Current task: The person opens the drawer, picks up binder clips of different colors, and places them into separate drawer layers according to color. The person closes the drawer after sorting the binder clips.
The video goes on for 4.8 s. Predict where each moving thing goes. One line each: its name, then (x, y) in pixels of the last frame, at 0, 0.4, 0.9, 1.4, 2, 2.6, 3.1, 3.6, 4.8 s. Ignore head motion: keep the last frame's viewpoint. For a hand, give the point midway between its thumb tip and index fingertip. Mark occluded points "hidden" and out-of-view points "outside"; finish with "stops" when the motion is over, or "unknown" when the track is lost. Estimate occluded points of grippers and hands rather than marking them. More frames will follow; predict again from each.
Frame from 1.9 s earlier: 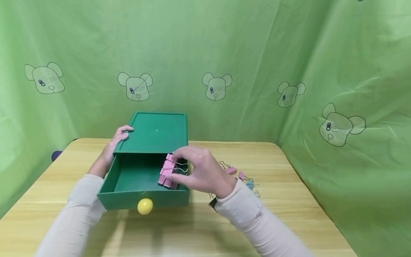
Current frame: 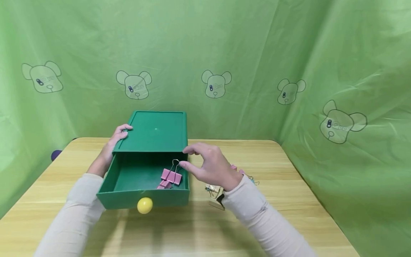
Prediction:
right hand: (193, 158) (203, 153) (216, 148) (225, 146) (230, 152) (233, 161) (235, 166) (235, 170) (237, 171)

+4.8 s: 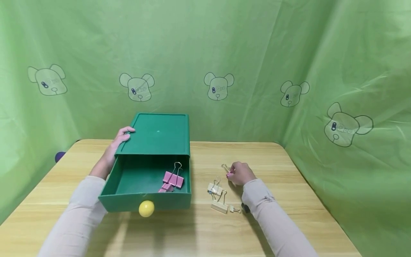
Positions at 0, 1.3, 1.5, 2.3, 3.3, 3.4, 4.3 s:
large pink binder clip: (230, 173) (229, 169) (228, 168) (227, 166) (223, 162) (222, 161) (218, 159)
right hand: (239, 174) (237, 168) (236, 168) (235, 165) (231, 162) (230, 162) (226, 159)

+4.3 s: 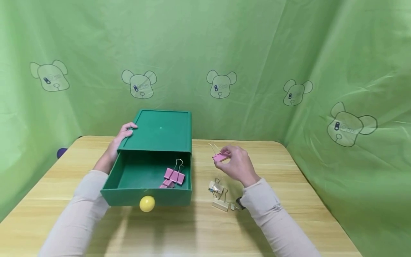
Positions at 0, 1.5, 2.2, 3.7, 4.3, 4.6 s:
large pink binder clip: (220, 157) (211, 154) (207, 156) (187, 165) (185, 168) (184, 169)
right hand: (228, 158) (220, 156) (215, 158) (198, 167) (195, 171) (195, 171)

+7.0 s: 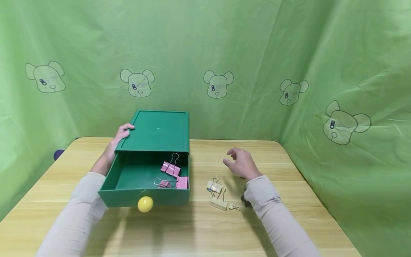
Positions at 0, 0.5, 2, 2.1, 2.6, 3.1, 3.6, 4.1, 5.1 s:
medium pink binder clip: hidden hidden (241, 171) (241, 169) (238, 165) (235, 162) (230, 158) (226, 156) (218, 152)
right hand: (235, 156) (246, 165) (248, 167) (247, 164) (243, 162) (240, 162) (237, 157) (232, 154) (224, 152)

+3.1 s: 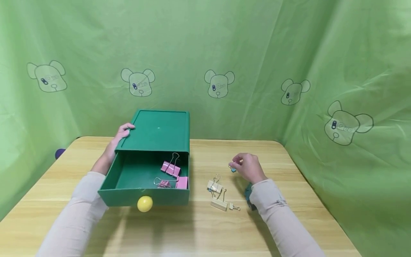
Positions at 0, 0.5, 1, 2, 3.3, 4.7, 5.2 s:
medium pink binder clip: (235, 162) (230, 158) (226, 156) (218, 152) (204, 153) (182, 156) (176, 158)
right hand: (241, 162) (237, 157) (233, 154) (224, 152) (211, 153) (189, 158) (184, 160)

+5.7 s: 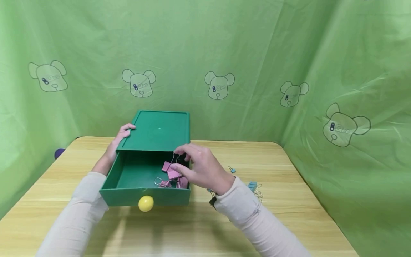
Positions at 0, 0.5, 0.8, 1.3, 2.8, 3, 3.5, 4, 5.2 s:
green top drawer with yellow knob: (146, 183) (146, 183) (146, 183) (148, 182) (154, 159) stops
green middle drawer with yellow knob: hidden hidden hidden hidden (156, 177) (156, 177) (156, 177) (156, 177) (149, 204)
left hand: (144, 128) (140, 127) (125, 138) (120, 161) (134, 157) (134, 153) (144, 144) (148, 147) (147, 147)
right hand: (184, 160) (202, 146) (204, 149) (200, 163) (197, 150) (197, 150) (179, 176) (164, 185) (159, 240)

